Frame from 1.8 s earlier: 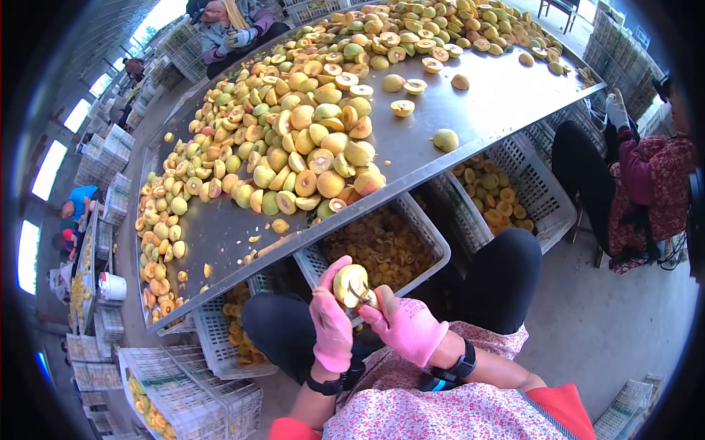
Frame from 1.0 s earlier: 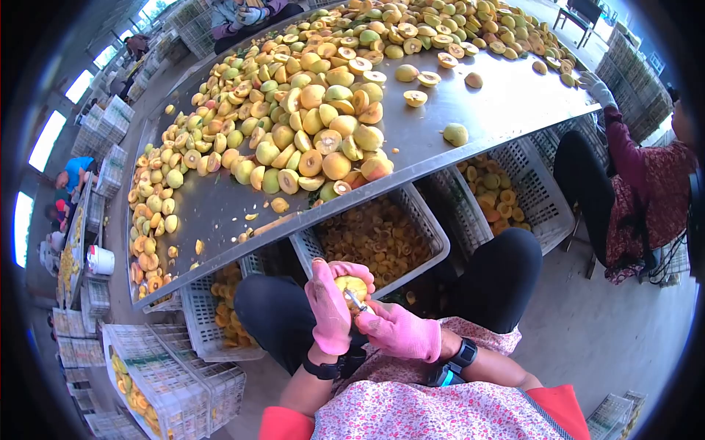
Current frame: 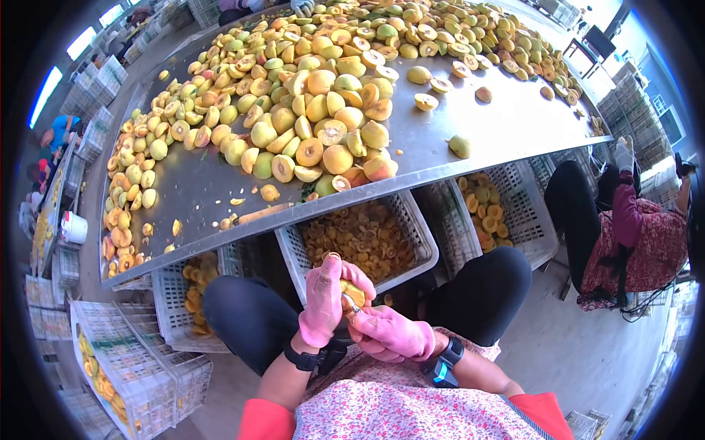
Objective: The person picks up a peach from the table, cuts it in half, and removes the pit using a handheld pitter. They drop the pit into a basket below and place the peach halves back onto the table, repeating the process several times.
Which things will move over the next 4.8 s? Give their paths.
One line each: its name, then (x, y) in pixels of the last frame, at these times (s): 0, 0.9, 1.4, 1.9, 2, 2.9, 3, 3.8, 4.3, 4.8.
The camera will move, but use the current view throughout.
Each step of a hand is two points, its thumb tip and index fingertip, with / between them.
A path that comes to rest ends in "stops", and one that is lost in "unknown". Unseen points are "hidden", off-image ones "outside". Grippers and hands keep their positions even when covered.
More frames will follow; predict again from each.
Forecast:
metal loop pitter with pale handle: (354, 310) (380, 280) (378, 281) (333, 230) (334, 229) (344, 241) (347, 238) (382, 233) (381, 237) (366, 255)
orange-yellow peach half: hidden hidden (232, 141) (316, 215) (319, 215) (334, 222) (332, 222) (234, 255) (197, 268) hidden
pale yellow peach half: hidden hidden hidden (229, 141) (229, 141) (229, 141) (229, 141) (229, 141) (229, 141) (248, 135)
left hand: (331, 255)/(361, 289) (208, 245)/(198, 240) (255, 166)/(251, 150) (291, 174)/(332, 197) (289, 172)/(334, 198) (313, 184)/(348, 217) (314, 184)/(349, 223) (370, 242)/(352, 219) (200, 211)/(198, 213) (259, 125)/(257, 129)
right hand: (354, 317)/(358, 338) (379, 293)/(388, 271) (376, 289)/(383, 282) (327, 250)/(349, 241) (327, 248)/(350, 239) (344, 253)/(345, 266) (345, 251)/(345, 276) (372, 246)/(363, 251) (375, 251)/(366, 255) (366, 266)/(364, 279)

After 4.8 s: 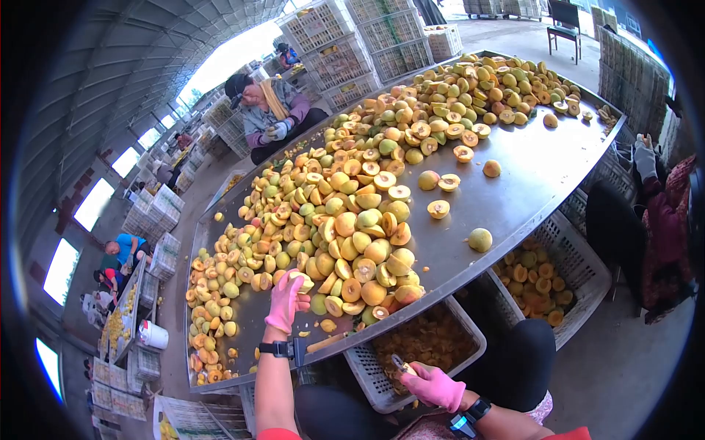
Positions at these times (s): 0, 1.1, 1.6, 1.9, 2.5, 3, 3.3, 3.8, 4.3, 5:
metal loop pitter with pale handle: (403, 366) (384, 388) (383, 393) (384, 394) (378, 399) (374, 404) (372, 405) (419, 375) (436, 370) (397, 394)
pale yellow peach half: (300, 283) (372, 384) (371, 387) (373, 387) (369, 391) (371, 393) (368, 399) (369, 367) (363, 379) (387, 390)
left hand: (303, 279)/(304, 277) (346, 379)/(378, 366) (349, 379)/(376, 369) (353, 378)/(382, 370) (339, 390)/(365, 377) (350, 370)/(381, 386) (346, 373)/(372, 390) (334, 359)/(364, 347) (335, 374)/(356, 363) (363, 387)/(388, 378)
right hand: (402, 376)/(405, 384) (383, 403)/(399, 392) (381, 406)/(391, 396) (383, 407)/(389, 402) (378, 408)/(381, 417) (374, 411)/(382, 423) (380, 410)/(384, 430) (410, 388)/(408, 398) (432, 381)/(443, 360) (389, 409)/(392, 389)

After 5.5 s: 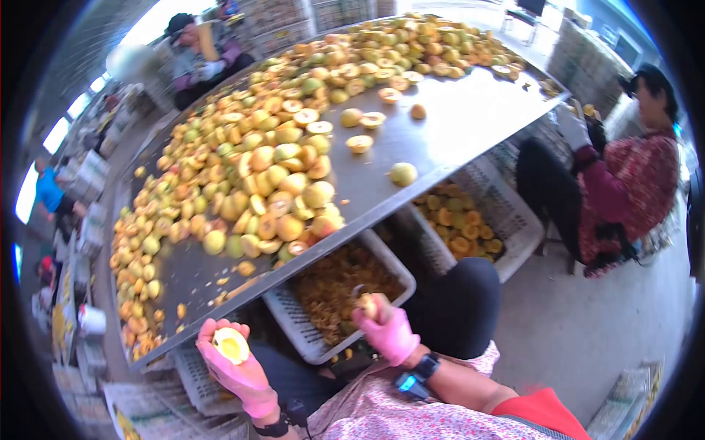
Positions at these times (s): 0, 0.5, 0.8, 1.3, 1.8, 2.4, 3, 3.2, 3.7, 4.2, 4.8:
metal loop pitter with pale handle: (366, 302) (366, 294) (350, 306) (307, 334) (313, 343) (319, 348) (302, 346) (298, 351) (303, 355) (301, 359) (334, 306)
round yellow peach half: (215, 241) (213, 241) (210, 248) (289, 326) (303, 336) (308, 339) (293, 335) (287, 342) (292, 341) (294, 345) (282, 303)
left hand: (199, 344)/(211, 323) (219, 253)/(210, 233) (218, 240)/(212, 239) (254, 312)/(299, 313) (264, 327)/(307, 322) (271, 331)/(314, 329) (267, 339)/(286, 319) (247, 339)/(279, 327) (257, 317)/(293, 330) (264, 317)/(308, 338) (241, 294)/(277, 286)
right hand: (356, 311)/(362, 303) (356, 308)/(358, 303) (344, 315)/(347, 310) (306, 349)/(317, 335) (312, 356)/(330, 347) (317, 361)/(329, 356) (308, 351)/(316, 369) (305, 355)/(311, 374) (297, 361)/(310, 376) (303, 363)/(320, 384) (335, 322)/(339, 337)

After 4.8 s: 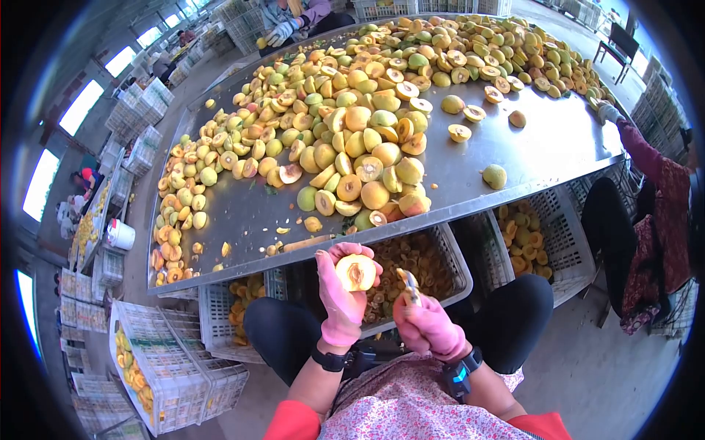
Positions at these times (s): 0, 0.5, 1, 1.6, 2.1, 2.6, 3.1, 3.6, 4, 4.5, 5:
metal loop pitter with pale handle: (410, 290) (412, 268) (413, 305) (379, 291) (371, 300) (377, 314) (378, 325) (377, 334) (368, 345) (373, 340) (382, 319)
round yellow peach half: (356, 273) (359, 293) hidden hidden hidden hidden hidden hidden hidden hidden hidden
green peach half: (307, 198) (307, 198) (307, 198) (322, 249) (362, 289) (372, 298) (375, 310) (372, 320) (368, 333) (376, 327) (392, 289)
left hand: (314, 252)/(356, 253) (322, 269)/(361, 275) (295, 225)/(286, 197) (300, 225)/(337, 230) (335, 280)/(358, 262) (347, 287)/(371, 275) (356, 272)/(387, 290) (332, 287)/(372, 304) (345, 303)/(370, 320) (351, 290)/(381, 315) (364, 262)/(400, 273)
right hand: (408, 307)/(403, 322) (397, 287)/(408, 266) (408, 314)/(420, 315) (372, 306)/(384, 297) (367, 313)/(380, 298) (372, 326)/(381, 308) (374, 336)/(383, 329) (372, 346)/(377, 341) (368, 354)/(373, 370) (377, 343)/(380, 362) (385, 327)/(386, 342)

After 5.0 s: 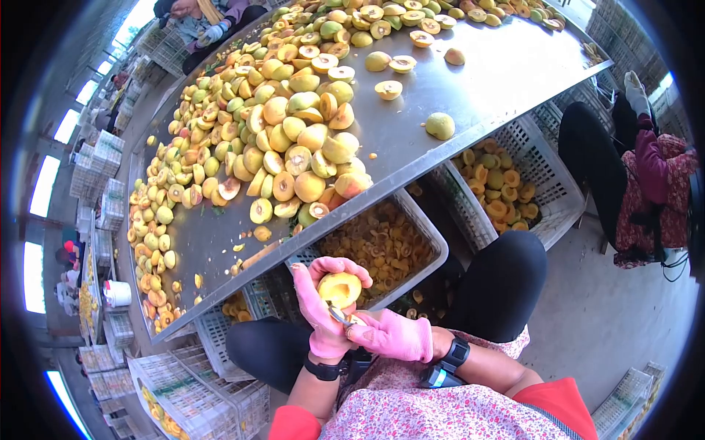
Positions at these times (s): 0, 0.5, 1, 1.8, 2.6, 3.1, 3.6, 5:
metal loop pitter with pale handle: (344, 319) (370, 294) (378, 293) (321, 312) (340, 321) (345, 320) (342, 311) (340, 316)
green peach half: (339, 289) (273, 272) hidden hidden hidden hidden hidden hidden
yellow-green peach half: (261, 210) (261, 210) (261, 210) (299, 295) (323, 315) (332, 313) (317, 308) (314, 308)
left hand: (298, 271)/(345, 269) (236, 269)/(254, 247) (238, 232)/(230, 232) (264, 276)/(300, 267) (286, 299)/(330, 289) (296, 298)/(339, 295) (269, 292)/(318, 275) (287, 306)/(318, 277)
right hand: (347, 328)/(357, 340) (370, 306)/(380, 295) (376, 303)/(385, 294) (320, 333)/(336, 315) (336, 341)/(355, 325) (339, 338)/(349, 326) (337, 331)/(349, 314) (335, 333)/(344, 322)

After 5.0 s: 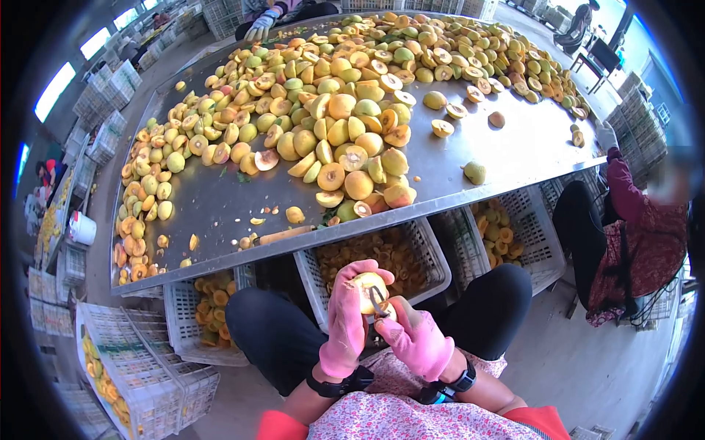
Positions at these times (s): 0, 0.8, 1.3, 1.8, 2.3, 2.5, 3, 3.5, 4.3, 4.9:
metal loop pitter with pale handle: (382, 307) (378, 317) (371, 324) (367, 319) (370, 318) (371, 312) (392, 307) (390, 294) (381, 296) (363, 292)
yellow-green peach half: (369, 293) (372, 299) (373, 309) (365, 308) (366, 309) (366, 305) (371, 279) hidden hidden hidden
yellow peach half: (302, 165) (302, 165) (302, 165) (302, 165) (302, 165) (302, 165) (302, 165) (302, 165) (308, 183) (356, 279)
left hand: (345, 285)/(372, 266) (357, 277)/(386, 287) (372, 275)/(385, 304) (364, 273)/(379, 309) (361, 272)/(381, 308) (360, 265)/(382, 301) (349, 247)/(383, 265) (221, 259)/(215, 256) (322, 191)/(309, 177) (338, 265)/(357, 252)
right hand: (379, 322)/(380, 315) (374, 332)/(378, 324) (369, 334)/(374, 351) (364, 325)/(369, 347) (372, 322)/(378, 347) (374, 319)/(378, 344) (399, 308)/(396, 337) (385, 306)/(388, 311) (377, 307)/(382, 305) (360, 307)/(375, 300)

